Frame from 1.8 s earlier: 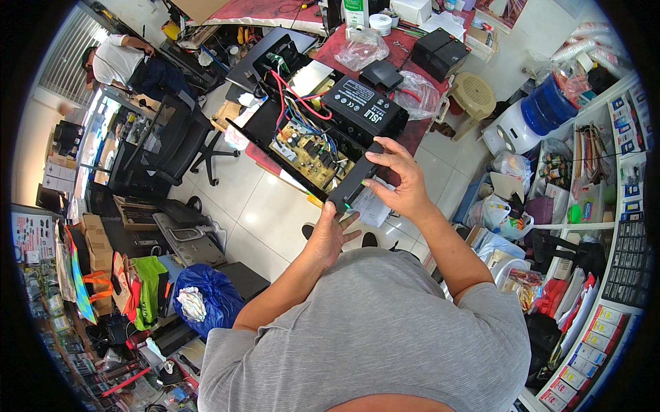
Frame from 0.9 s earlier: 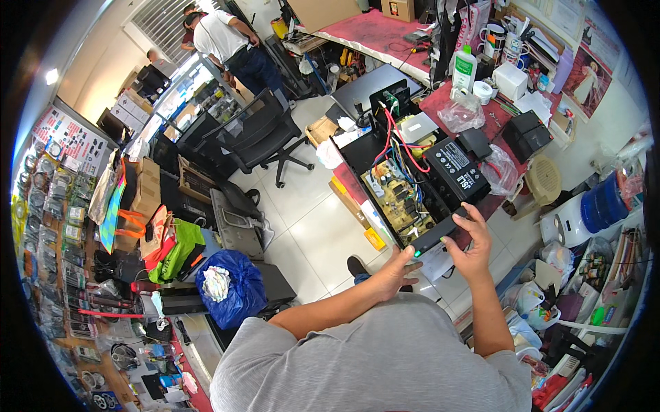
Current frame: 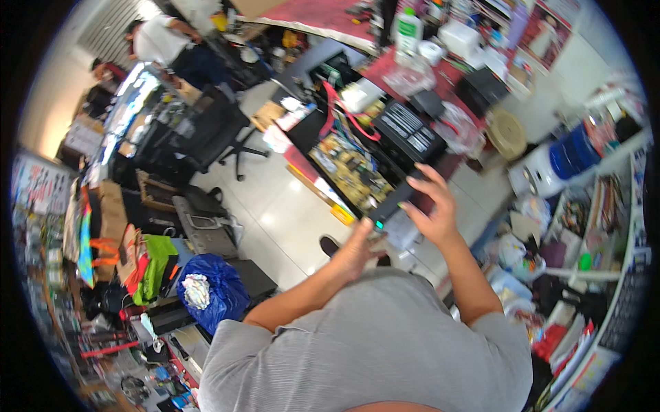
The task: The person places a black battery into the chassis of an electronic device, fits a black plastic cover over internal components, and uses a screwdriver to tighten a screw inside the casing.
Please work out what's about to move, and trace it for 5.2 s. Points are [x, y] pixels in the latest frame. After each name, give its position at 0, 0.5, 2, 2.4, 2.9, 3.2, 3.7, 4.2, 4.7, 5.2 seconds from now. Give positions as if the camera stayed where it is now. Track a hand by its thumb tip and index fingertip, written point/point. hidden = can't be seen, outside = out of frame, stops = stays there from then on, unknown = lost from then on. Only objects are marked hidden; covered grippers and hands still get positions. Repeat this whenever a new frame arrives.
left hand: [365, 221]/[370, 214] [361, 216]/[375, 213] [374, 216]/[371, 214] [373, 212]/[369, 211] stops

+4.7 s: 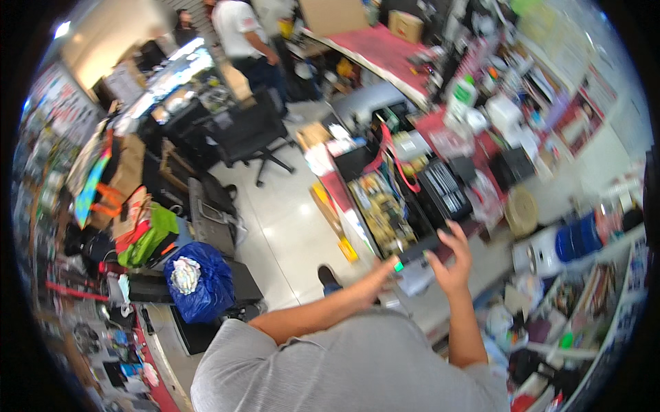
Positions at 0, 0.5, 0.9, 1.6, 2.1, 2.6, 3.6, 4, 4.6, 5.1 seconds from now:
open black UPS chassis with circuit board: [390, 196] [384, 195] [385, 197] [384, 200] [420, 214] [395, 197] [398, 216] [406, 224] stops
left hand: [392, 257]/[393, 256] [383, 255]/[389, 255] [384, 260]/[389, 258] [330, 272]/[317, 270] [282, 269]/[274, 273] [272, 237]/[268, 236] [306, 197]/[309, 189] [323, 176]/[330, 164] [330, 180]/[338, 169] [328, 182]/[333, 171]
right hand: [428, 254]/[440, 234] [419, 261]/[434, 234] [404, 274]/[453, 232] [406, 289]/[435, 258] [456, 302]/[474, 286] [456, 282]/[486, 274] [410, 305]/[435, 301] [379, 291]/[411, 293] [382, 280]/[412, 282] [388, 293]/[414, 288]

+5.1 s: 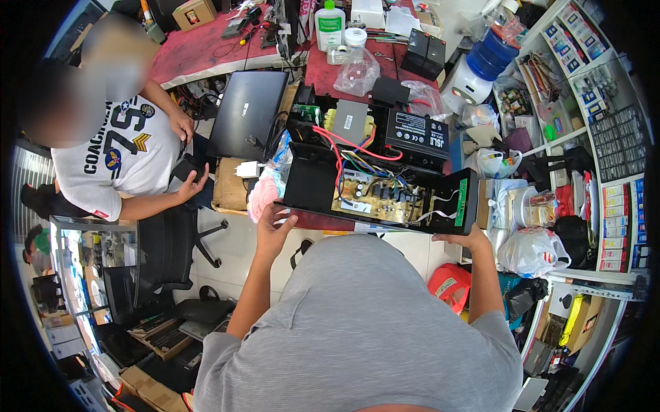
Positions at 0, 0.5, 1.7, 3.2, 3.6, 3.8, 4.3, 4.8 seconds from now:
open black UPS chassis with circuit board: [376, 177] [373, 177] [375, 176] [366, 177] [363, 179] [362, 181] stops
left hand: [296, 218]/[286, 204] [299, 216]/[287, 205] [298, 222]/[283, 204] [300, 211]/[279, 192] [310, 214]/[301, 199] [319, 214]/[315, 201] [320, 212]/[316, 198] [317, 218]/[315, 202]
right hand: [435, 242]/[441, 218] [429, 243]/[436, 222] [439, 247]/[452, 216] [421, 242]/[432, 212] [422, 246]/[438, 193] [425, 247]/[439, 186] [422, 245]/[437, 189] [417, 248]/[421, 220]

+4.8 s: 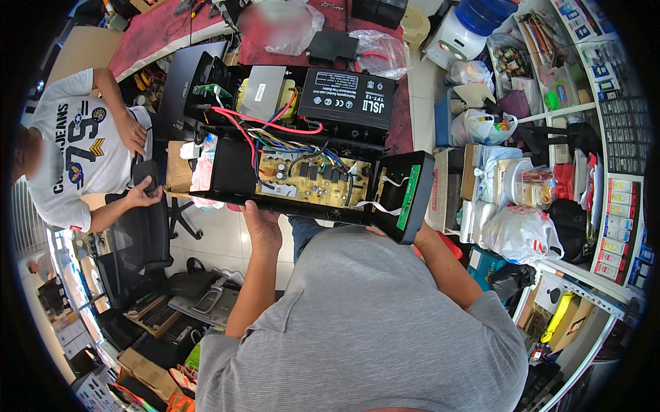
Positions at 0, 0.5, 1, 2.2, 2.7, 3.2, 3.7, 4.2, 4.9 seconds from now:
left hand: [244, 203]/[250, 181] [247, 204]/[248, 182] [252, 204]/[249, 182] [250, 205]/[248, 183] [191, 208]/[175, 200] [267, 149]/[286, 125] [293, 216]/[288, 201] [283, 201]/[275, 185] [297, 185]/[293, 163]
right hand: [368, 230]/[372, 198] [369, 233]/[373, 196] [371, 230]/[373, 199] [375, 229]/[378, 186] [443, 142]/[449, 113] [423, 110]/[408, 95] [403, 213]/[410, 172] [381, 231]/[389, 177] [375, 223]/[379, 186]

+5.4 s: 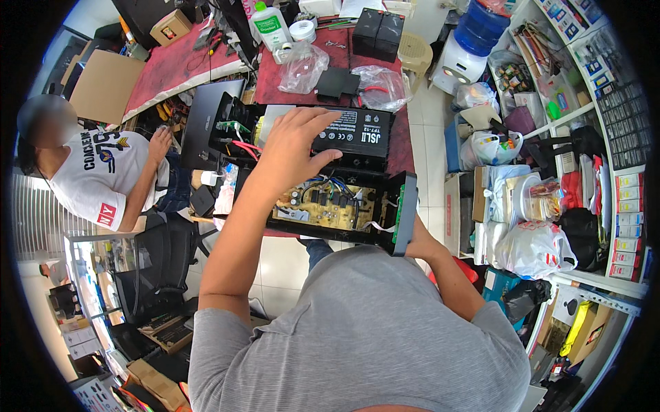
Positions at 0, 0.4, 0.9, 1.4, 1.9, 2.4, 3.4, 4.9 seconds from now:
black JSLII battery: [351, 132] [350, 131] [352, 132] [354, 132] [354, 131] [355, 131] [357, 131] [377, 125]
left hand: [332, 155]/[337, 114] [322, 148]/[332, 104] [324, 152]/[334, 106] [326, 152]/[335, 106] [327, 152]/[335, 105] [327, 154]/[330, 84] [330, 154]/[331, 84] unknown
right hand: [385, 247]/[390, 194] [418, 184]/[422, 152] [378, 164]/[381, 106] [379, 161]/[382, 108] [379, 163]/[383, 107] [379, 162]/[384, 107] [381, 163]/[385, 108] [391, 153]/[398, 104]

